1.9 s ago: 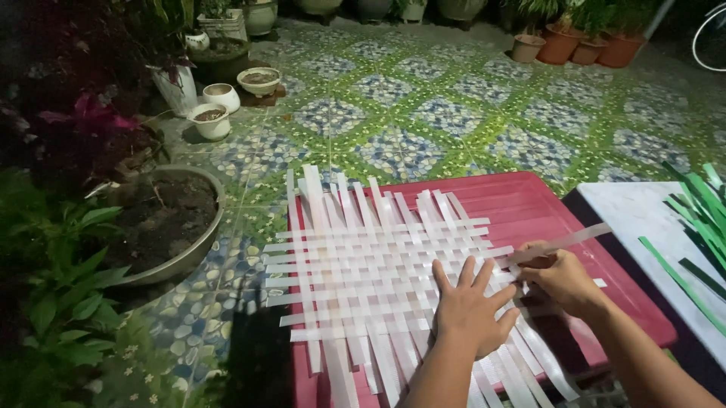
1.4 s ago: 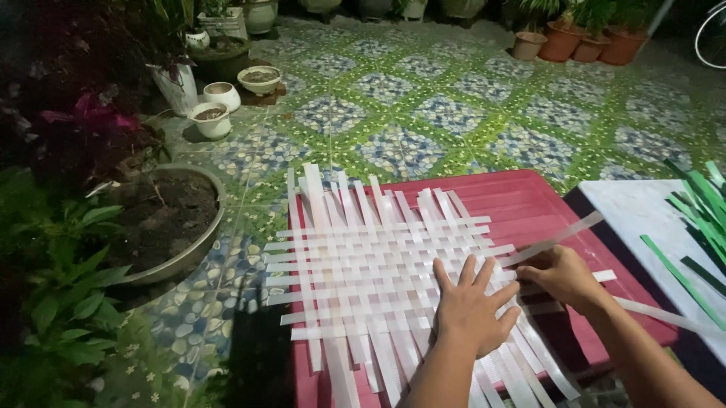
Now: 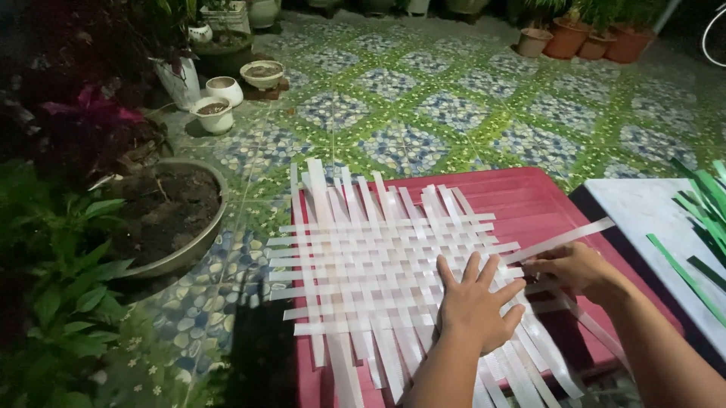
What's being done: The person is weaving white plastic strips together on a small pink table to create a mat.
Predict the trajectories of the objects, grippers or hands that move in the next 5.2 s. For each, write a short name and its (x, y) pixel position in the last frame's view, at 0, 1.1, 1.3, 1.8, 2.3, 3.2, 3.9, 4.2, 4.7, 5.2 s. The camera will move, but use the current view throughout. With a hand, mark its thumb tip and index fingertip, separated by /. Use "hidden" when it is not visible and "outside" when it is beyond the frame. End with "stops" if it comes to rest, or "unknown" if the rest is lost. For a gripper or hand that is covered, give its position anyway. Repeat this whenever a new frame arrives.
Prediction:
white plastic strip: (584, 321) (567, 320) stops
white plastic strip: hidden hidden hidden hidden (579, 383) (539, 325) stops
left hand: (523, 305)/(524, 279) (526, 305)/(528, 278) (521, 302)/(525, 279) (512, 291)/(513, 268) (514, 302)/(519, 276) (511, 301)/(505, 288) (510, 299)/(502, 290) stops
right hand: (528, 267)/(525, 269) (543, 284)/(556, 256) (587, 326)/(603, 306) (576, 356)/(572, 345) (555, 336)/(550, 327) (502, 233)/(499, 233) (504, 238)/(505, 243) (500, 235)/(500, 238) (500, 250)/(516, 245) (500, 246)/(524, 238)

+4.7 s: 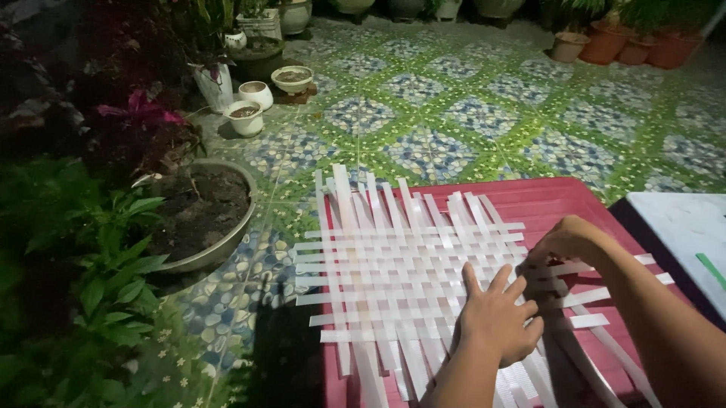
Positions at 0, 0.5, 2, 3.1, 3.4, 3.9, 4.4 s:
woven white plastic strip mat: (417, 286) (417, 286) (417, 286) (417, 286) (417, 286) (415, 293) (411, 320)
white plastic strip: (569, 346) (569, 346) (576, 343) (643, 207) (596, 182) (645, 283) hidden
left hand: (541, 315)/(531, 309) (540, 317)/(533, 307) (543, 314)/(540, 301) (536, 320)/(545, 292) (524, 295)/(522, 277) (489, 233)/(484, 202) (491, 299)/(497, 270)
right hand: (532, 263)/(551, 259) (532, 259)/(559, 251) (521, 235)/(519, 246) (663, 198)/(660, 174) (601, 206)/(596, 184) (499, 274)/(493, 266) (521, 260)/(518, 257)

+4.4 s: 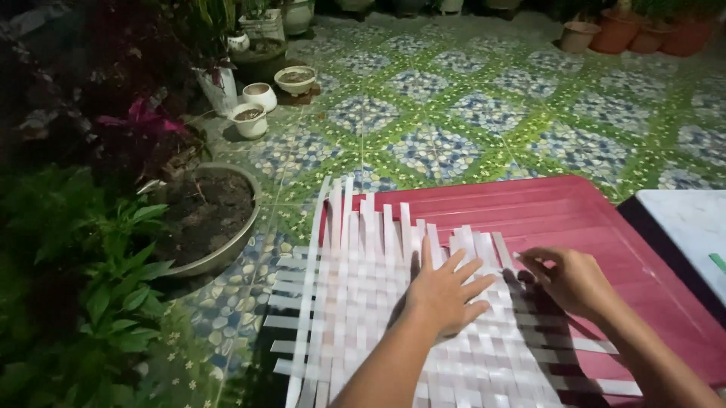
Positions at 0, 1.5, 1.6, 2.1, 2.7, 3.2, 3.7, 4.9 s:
left hand: (490, 306)/(497, 276) (491, 299)/(487, 262) (490, 298)/(487, 263) (482, 296)/(485, 270) (480, 294)/(485, 269) (481, 293)/(486, 267) (481, 294)/(487, 267) (236, 322)/(219, 288)
right hand: (523, 264)/(520, 261) (501, 251)/(500, 247) (500, 248)/(503, 248) (499, 241)/(503, 236) (504, 245)/(502, 235) (503, 246)/(501, 241) (502, 245)/(503, 243) unknown

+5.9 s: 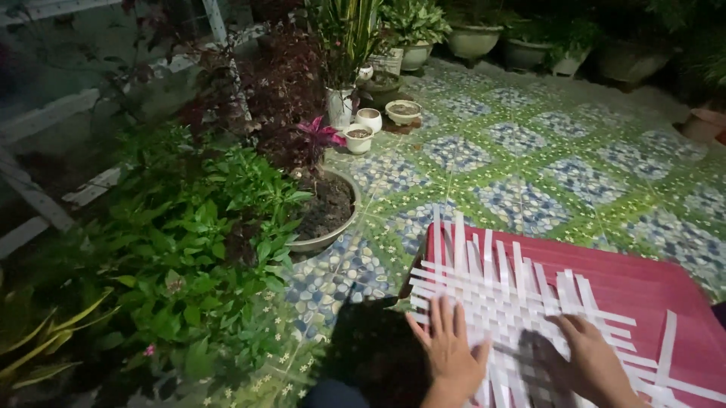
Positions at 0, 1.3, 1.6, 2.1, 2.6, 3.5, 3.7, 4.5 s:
white plastic strip: hidden (582, 309) (599, 309) (634, 348) (627, 350) (639, 339) (635, 321) (637, 326)
left hand: (489, 333)/(457, 297) (484, 366)/(464, 324) (490, 353)/(464, 313) (493, 347)/(469, 302) (493, 346)/(470, 301) (492, 346)/(470, 303) stops
right hand: (541, 350)/(546, 318) (461, 301)/(463, 281) (469, 297)/(466, 282) (514, 305)/(519, 293) (511, 306)/(516, 293) (508, 300)/(517, 267) (499, 298)/(501, 277) (483, 296)/(485, 280)

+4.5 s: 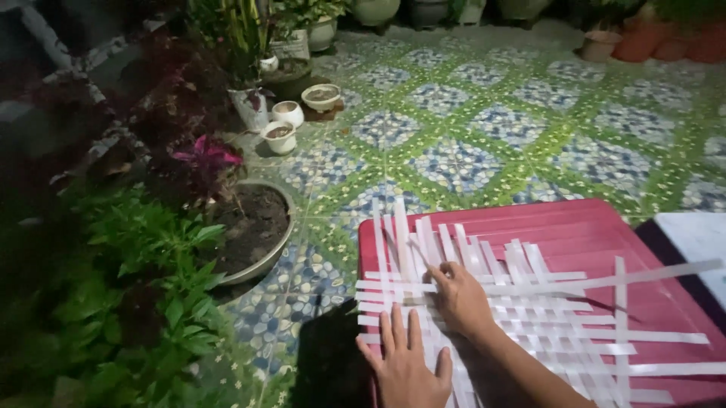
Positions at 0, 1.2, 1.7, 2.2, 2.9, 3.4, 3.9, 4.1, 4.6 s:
white plastic strip: (579, 283) outside (682, 340) (681, 335) (674, 310) (660, 308) (572, 271) (597, 291) (597, 293)
left hand: (448, 348)/(413, 310) (478, 335)/(451, 296) (522, 266)/(492, 233) (535, 267)/(506, 240) (525, 264)/(507, 240) (521, 265)/(509, 244) (521, 270)/(512, 248) (524, 296)/(532, 261) (561, 331)/(549, 301)
right hand: (430, 290)/(427, 273) (557, 275)/(548, 273) (554, 280)/(542, 280) (561, 275)/(550, 272) (551, 266)/(542, 260) (546, 268)/(539, 264) (534, 264)/(534, 247) (534, 293)/(530, 269) (612, 297)/(602, 293)

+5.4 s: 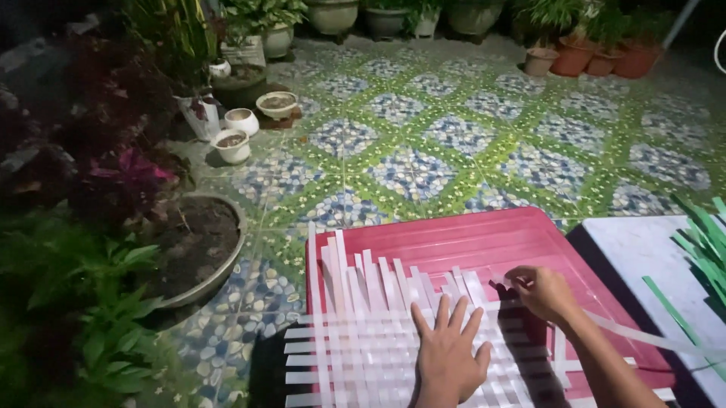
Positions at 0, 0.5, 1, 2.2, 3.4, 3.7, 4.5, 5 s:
white plastic strip: (560, 360) (560, 360) (560, 360) (560, 360) outside outside outside (528, 370)
white plastic strip: (613, 326) (623, 385) outside outside hidden hidden hidden hidden
left hand: (491, 343)/(481, 308) (492, 345)/(481, 308) (490, 347)/(479, 311) (490, 349)/(477, 312) (488, 350)/(476, 312) (486, 352)/(476, 317) (476, 333)/(476, 302) outside/(509, 382)
right hand: (512, 283)/(506, 280) (580, 383)/(590, 378) outside outside outside outside outside (514, 380)/(513, 363)

